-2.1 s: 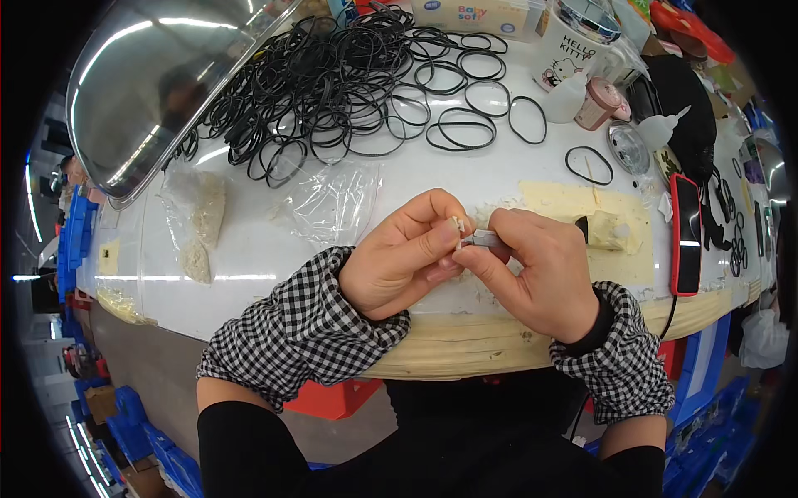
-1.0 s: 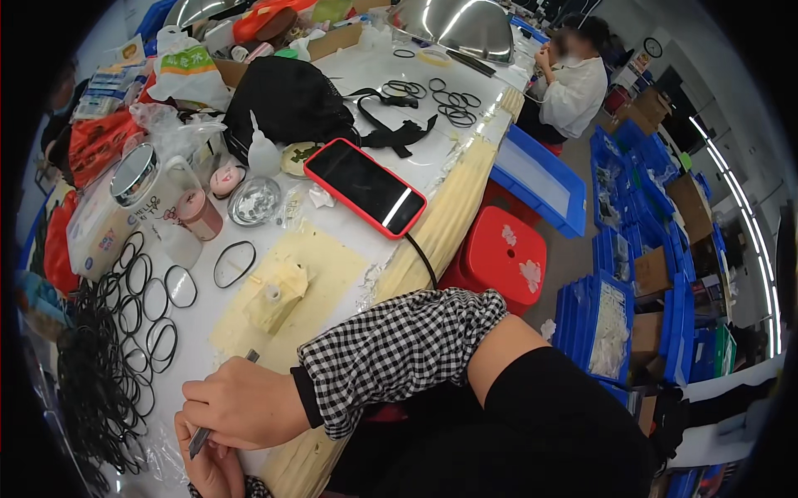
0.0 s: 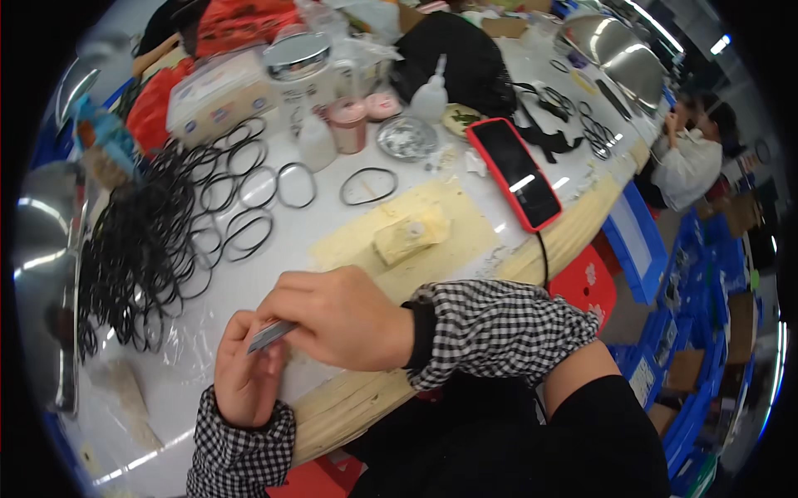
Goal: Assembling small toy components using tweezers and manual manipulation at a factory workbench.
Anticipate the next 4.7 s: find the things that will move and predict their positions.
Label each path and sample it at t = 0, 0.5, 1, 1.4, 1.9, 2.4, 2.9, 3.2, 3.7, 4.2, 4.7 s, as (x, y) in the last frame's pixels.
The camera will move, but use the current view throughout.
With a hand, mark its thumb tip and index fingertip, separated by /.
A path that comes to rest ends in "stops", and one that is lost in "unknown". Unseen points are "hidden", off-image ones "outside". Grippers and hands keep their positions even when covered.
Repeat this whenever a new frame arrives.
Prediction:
metal craft knife: (272, 334) (319, 304) (323, 295) (321, 299) (317, 301) (312, 306) (301, 318) (299, 310) (302, 312) (306, 315) (309, 317)
left hand: (252, 328)/(265, 329) (263, 325)/(279, 324) (261, 321)/(276, 320) (263, 321)/(276, 318) (261, 319)/(275, 313) (267, 325)/(276, 322) (262, 319)/(279, 320) (251, 321)/(271, 325) (259, 326)/(274, 334) (262, 326)/(279, 337) (266, 326)/(278, 341)
right hand: (287, 334)/(279, 319) (295, 318)/(274, 307) (294, 319)/(289, 307) (292, 319)/(297, 312) (290, 322)/(282, 314) (293, 330)/(300, 319) (288, 337)/(290, 320) (285, 339)/(312, 307) (292, 333)/(320, 309) (291, 339)/(326, 313) (298, 340)/(332, 315)

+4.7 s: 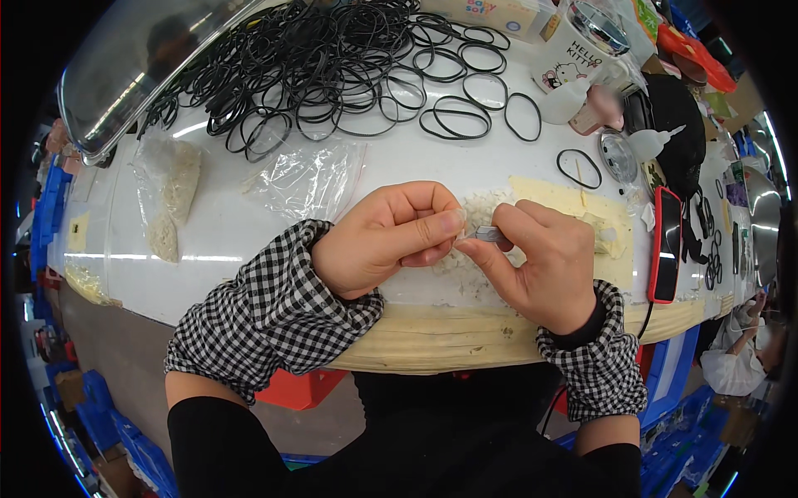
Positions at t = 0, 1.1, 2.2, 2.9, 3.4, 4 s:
metal craft knife: (490, 234) (495, 252) (496, 242) (494, 224) (492, 231) (492, 232)
left hand: (455, 213)/(448, 235) (447, 197)/(462, 218) (450, 204)/(456, 219) (451, 207)/(458, 232) (453, 212)/(458, 233) (455, 214)/(452, 236)
right hand: (463, 248)/(511, 248) (486, 242)/(475, 222) (476, 230)/(488, 219) (459, 237)/(505, 228) (461, 244)/(506, 241) (462, 248)/(505, 241)

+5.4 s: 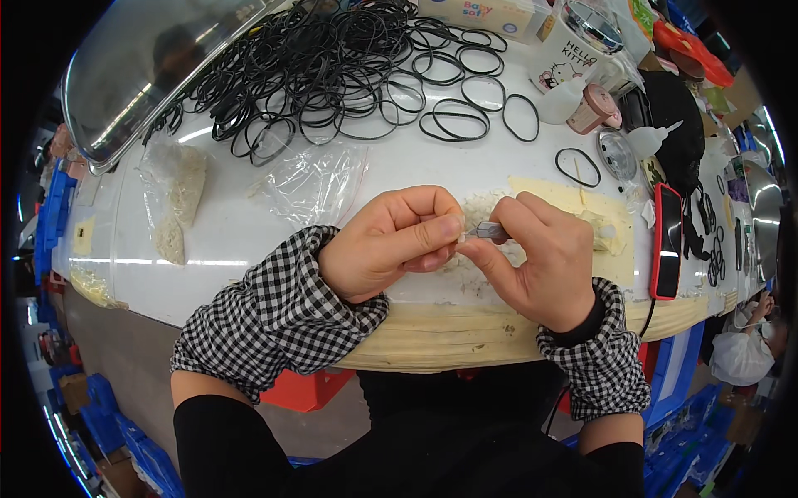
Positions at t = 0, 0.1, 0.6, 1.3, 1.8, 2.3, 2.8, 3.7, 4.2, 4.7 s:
metal craft knife: (490, 230) (490, 231) (494, 234) (492, 223) (487, 225) (487, 229) (488, 233) (495, 247) (514, 225) (519, 226)
tiny white plastic part: (463, 232) (462, 231) (459, 220) (458, 213) (460, 221) (462, 224) (462, 225) (464, 218) stops
left hand: (453, 218)/(455, 239) (454, 218)/(454, 241) (450, 209)/(449, 230) (445, 201)/(458, 217) (449, 208)/(456, 224) (451, 208)/(458, 228) (454, 213)/(455, 229) (440, 196)/(456, 215) (448, 215)/(463, 229) (446, 210)/(465, 225)
right hand: (460, 246)/(504, 238) (463, 246)/(506, 238) (460, 250)/(509, 247) (455, 243)/(501, 233) (458, 242)/(504, 236) (458, 246)/(506, 242) (459, 245)/(510, 244) (484, 240)/(473, 221) (489, 229)/(473, 203) (481, 226)/(484, 208)

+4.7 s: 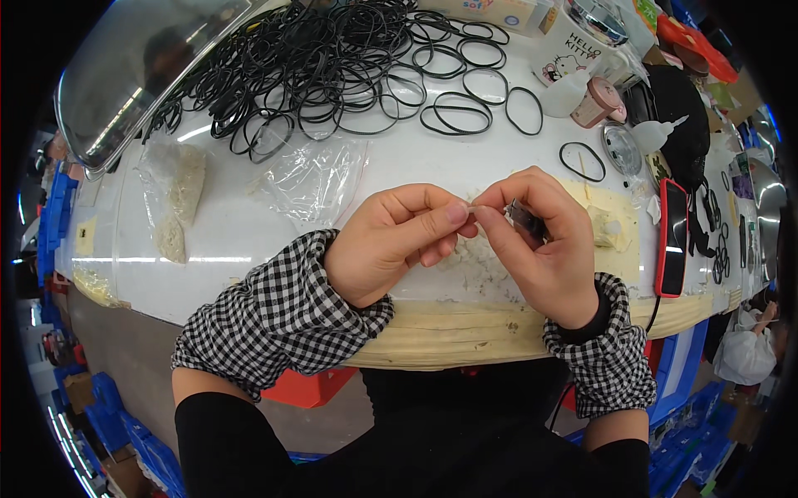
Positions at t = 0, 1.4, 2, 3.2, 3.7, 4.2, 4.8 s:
metal craft knife: (525, 220) (499, 226) (513, 219) (493, 217) (492, 222) (491, 221) (480, 249)
tiny white plastic part: (470, 208) (469, 228) (460, 205) (464, 217) (465, 221) (462, 223) hidden
left hand: (450, 204)/(470, 219) (459, 218)/(464, 235) (448, 200)/(452, 214) (449, 203)/(462, 221) (452, 205)/(461, 222) (451, 205)/(456, 224) (396, 170)/(420, 169)
right hand: (486, 220)/(489, 202) (470, 239)/(520, 240) (481, 231)/(488, 204) (464, 235)/(508, 227) (470, 235)/(511, 231) (466, 236)/(515, 232) (473, 259)/(477, 239)

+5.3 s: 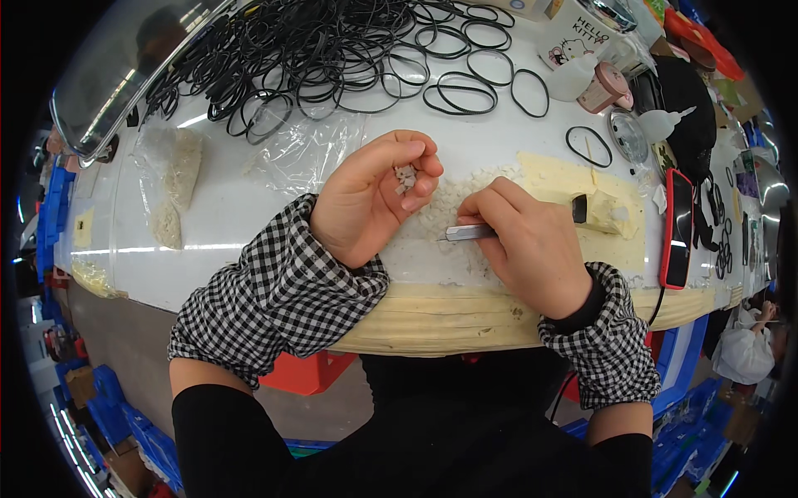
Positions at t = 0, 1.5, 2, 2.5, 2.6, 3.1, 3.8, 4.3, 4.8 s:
metal craft knife: (471, 232) (536, 196) (468, 239) (474, 243) (485, 233) (493, 226) (491, 222) (505, 207) (489, 204)
left hand: (409, 141)/(428, 151) (465, 192)/(468, 205) (448, 175)/(457, 182) (452, 177)/(459, 182) (452, 176)/(459, 181) (455, 178)/(462, 182) (452, 179)/(454, 181) stops
right hand: (484, 233)/(476, 217) (499, 197)/(500, 185) (472, 208)/(478, 195) (475, 210)/(481, 201) (477, 211)/(482, 199) (486, 214)/(481, 195) (473, 220)/(472, 197) (473, 215)/(483, 203) (456, 215)/(479, 196)

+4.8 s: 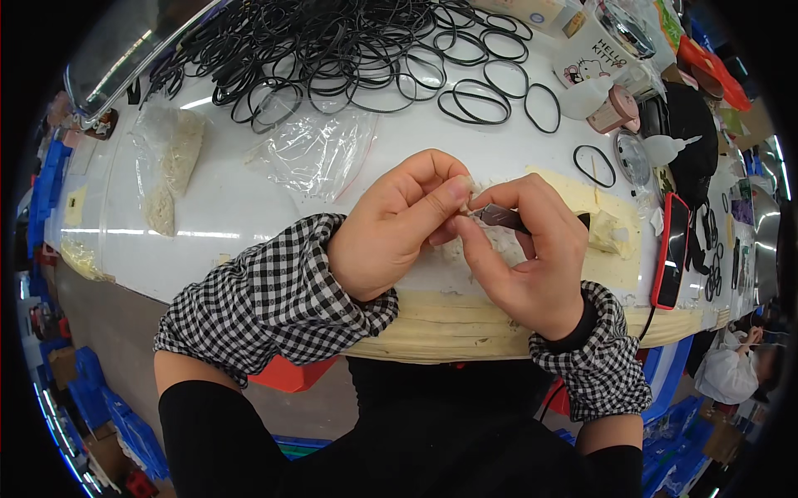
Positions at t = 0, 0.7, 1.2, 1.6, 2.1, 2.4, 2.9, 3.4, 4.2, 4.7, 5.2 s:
metal craft knife: (500, 217) (495, 212) (495, 215) (494, 217) (492, 217) (493, 217) (492, 220) (495, 221) (493, 222) (494, 223) (532, 221)
tiny white plastic part: (469, 199) (481, 199) (481, 200) (480, 203) (480, 204) (480, 203) (478, 207) (483, 207) (483, 207) (482, 208) (473, 205)
left hand: (462, 184)/(469, 189) (463, 186)/(474, 198) (467, 189)/(475, 198) (470, 193)/(475, 199) (471, 194)/(474, 203) (472, 193)/(474, 202) (472, 195)/(474, 204) (469, 192)/(472, 205) (470, 195)/(476, 206) (469, 196)/(477, 204) (466, 187)/(473, 196)
right hand: (466, 225)/(490, 208) (464, 225)/(511, 224) (465, 226)/(514, 227) (466, 229)/(514, 232) (468, 228)/(513, 228) (469, 227)/(513, 227) (471, 232)/(515, 232) (465, 237)/(511, 238) (472, 235)/(514, 235) (468, 236)/(514, 237) (497, 223)/(509, 202)

